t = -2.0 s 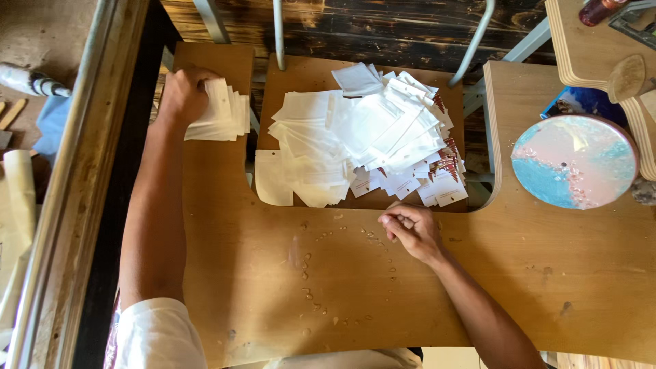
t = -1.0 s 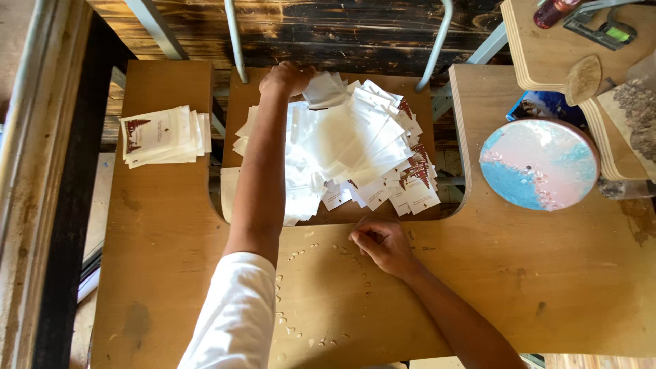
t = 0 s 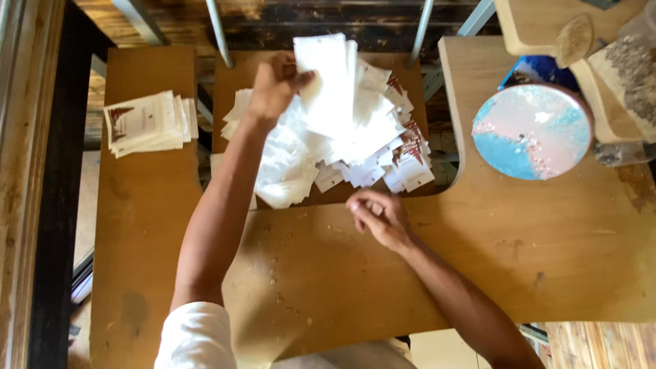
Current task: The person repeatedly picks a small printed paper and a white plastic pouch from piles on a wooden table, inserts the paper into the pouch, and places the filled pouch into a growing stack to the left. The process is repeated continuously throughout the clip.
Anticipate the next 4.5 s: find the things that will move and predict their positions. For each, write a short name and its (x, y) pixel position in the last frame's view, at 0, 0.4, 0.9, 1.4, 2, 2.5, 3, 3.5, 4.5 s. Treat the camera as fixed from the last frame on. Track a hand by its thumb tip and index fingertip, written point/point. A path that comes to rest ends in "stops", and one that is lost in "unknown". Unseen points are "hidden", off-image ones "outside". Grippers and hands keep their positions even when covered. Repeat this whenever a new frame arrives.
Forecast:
white plastic pouch: (321, 76) (319, 114) (316, 98) (335, 205) (344, 211) (338, 215) (330, 228) (328, 214) (314, 215)
small card with red print: hidden hidden hidden hidden hidden (417, 168) (411, 162) (452, 147) (366, 208)
left hand: (314, 74)/(308, 70) (307, 112)/(301, 107) (297, 91)/(300, 90) (335, 196)/(345, 187) (365, 237)/(368, 187) (351, 241)/(343, 202) (357, 250)/(353, 205) (358, 238)/(346, 187) (352, 237)/(343, 190)
right hand: (355, 205)/(347, 209) (357, 202)/(351, 195) (361, 202)/(352, 198) (365, 198)/(357, 196) (362, 201)/(361, 207) (406, 175)/(427, 156) (413, 181)/(427, 158) (452, 155)/(458, 147) (371, 199)/(364, 184)

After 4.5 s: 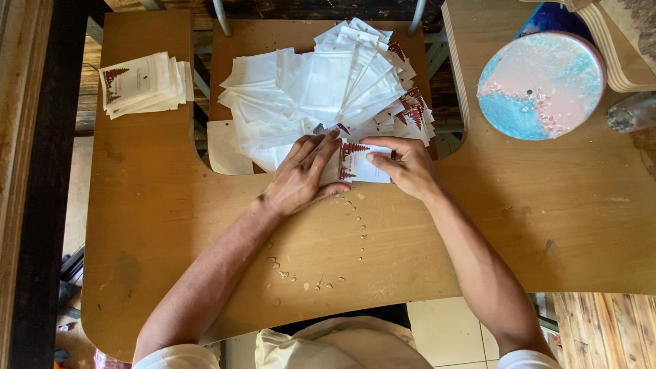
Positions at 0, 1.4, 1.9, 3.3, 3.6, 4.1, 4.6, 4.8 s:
white plastic pouch: (310, 164) (322, 173) (337, 156) (338, 156) (350, 158) (336, 196) (330, 188) (321, 182)
small card with red print: (365, 164) (350, 174) (353, 158) (332, 155) (345, 162) (334, 201) (328, 193) (320, 188)
left hand: (350, 190)/(340, 138) (361, 206)/(354, 158) (332, 159)/(326, 151) (318, 139)/(316, 166) (330, 156)/(325, 178) (337, 170)/(326, 180) (330, 160)/(331, 171) (325, 155)/(328, 162)
right hand: (370, 155)/(363, 140) (357, 171)/(355, 172) (357, 157)/(359, 165) (363, 153)/(364, 166) (378, 141)/(378, 138) (345, 175)/(347, 171) (348, 171)/(361, 180) (343, 172)/(355, 185)

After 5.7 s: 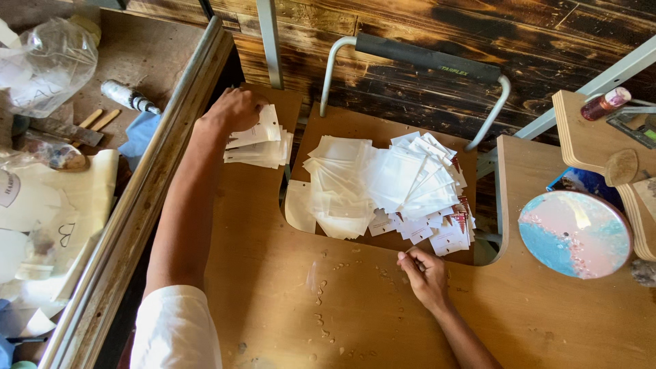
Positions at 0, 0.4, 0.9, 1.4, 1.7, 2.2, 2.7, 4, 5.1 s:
white plastic pouch: (254, 125) (258, 140) (251, 137) stops
white plastic pouch: hidden hidden (400, 177) (400, 177) (401, 175) (391, 242) (378, 266) (388, 246) (378, 240)
small card with red print: hidden hidden hidden hidden hidden hidden (469, 218) (489, 230) (419, 250)
left hand: (258, 103)/(272, 104) (265, 121)/(267, 117) (342, 135)/(334, 134) (409, 167)/(395, 147) (404, 149)/(404, 145) (404, 212)/(407, 214) (411, 288)/(407, 246) (410, 274)/(409, 231) (402, 267)/(400, 231)
right hand: (400, 255)/(400, 268) (399, 253)/(397, 264) (404, 254)/(402, 266) (406, 252)/(405, 268) (407, 253)/(408, 269) (451, 233)/(455, 233) (443, 241)/(469, 226) (514, 233)/(520, 229) (427, 254)/(429, 241)

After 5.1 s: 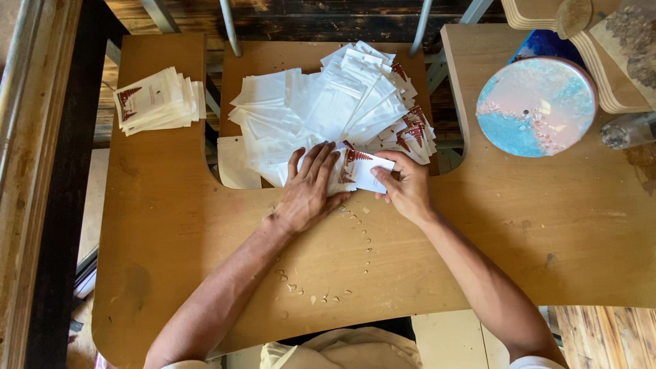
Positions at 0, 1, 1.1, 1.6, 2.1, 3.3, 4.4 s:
white plastic pouch: (318, 172) (320, 178) (321, 178) (326, 184) (329, 188) (350, 180) (354, 185)
small card with red print: (367, 171) (365, 179) (365, 179) (371, 182) (361, 184) (365, 183) (351, 185)
left hand: (352, 195)/(338, 154) (351, 201)/(347, 163) (351, 201)/(347, 163) (355, 207)/(349, 163) (358, 209)/(352, 166) (343, 185)/(335, 192) (348, 188)/(337, 198)
right hand: (375, 173)/(375, 158) (374, 178)/(372, 163) (374, 179)/(372, 163) (380, 180)/(374, 164) (367, 185)/(363, 164) (374, 189)/(370, 189) (364, 190)/(366, 189)

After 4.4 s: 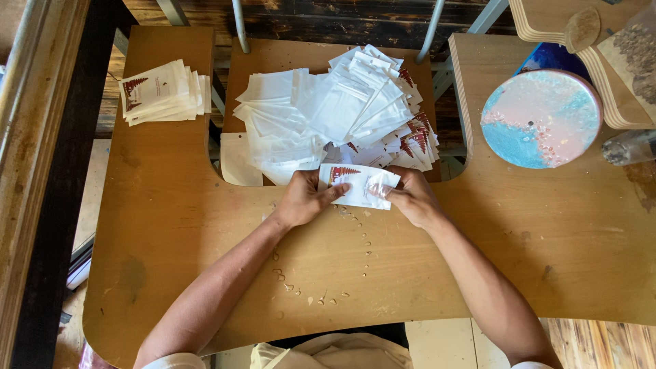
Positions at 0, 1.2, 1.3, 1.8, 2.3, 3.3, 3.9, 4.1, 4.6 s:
white plastic pouch: (357, 186) (343, 221) (345, 220) (349, 215) (353, 211) (339, 197) (304, 177) (216, 108) (131, 71)
small card with red print: (355, 186) (340, 227) (342, 226) (347, 221) (352, 217) (336, 205) hidden hidden hidden
left hand: (351, 188)/(340, 198) (355, 197)/(353, 193) (356, 199)/(351, 198) (347, 188)/(335, 199) (345, 188)/(338, 199) (347, 188)/(333, 159) (324, 205)/(310, 133) (243, 147)/(225, 64) (147, 99)/(153, 21)
right hand: (367, 192)/(370, 190) (355, 203)/(368, 214) (353, 201)/(365, 211) (358, 193)/(365, 203) (360, 195)/(364, 204) (362, 188)/(361, 203) (350, 199)/(345, 205) (350, 197)/(345, 205) (349, 192)/(343, 197)

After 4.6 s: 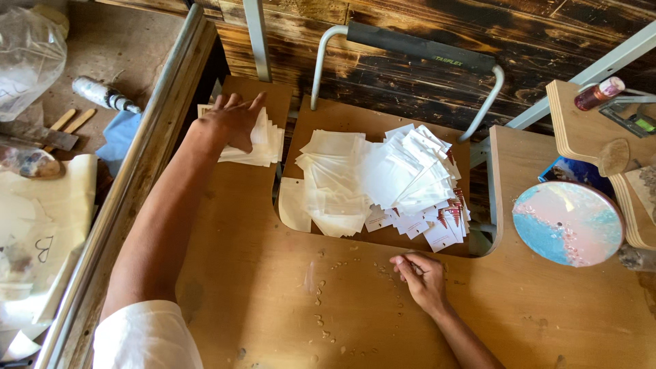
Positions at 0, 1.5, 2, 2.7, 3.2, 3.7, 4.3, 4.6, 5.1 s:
white plastic pouch: (241, 130) (255, 141) stops
white plastic pouch: hidden (391, 174) (409, 170) (404, 162) (405, 214) (402, 218) stops
small card with red print: hidden hidden hidden hidden (472, 220) (472, 220) (472, 220) (472, 220) (459, 233)
left hand: (245, 151)/(264, 91) (294, 171)/(288, 101) (419, 187)/(401, 139) (411, 185)/(401, 130) (405, 235)/(411, 189) (405, 236)/(405, 195) stops
right hand: (399, 261)/(391, 262) (401, 253)/(398, 266) (406, 255)/(403, 265) (410, 252)/(406, 265) (456, 225)/(462, 215) (444, 227)/(455, 223) (439, 237)/(443, 234) (435, 240)/(446, 233) (450, 234)/(454, 230)

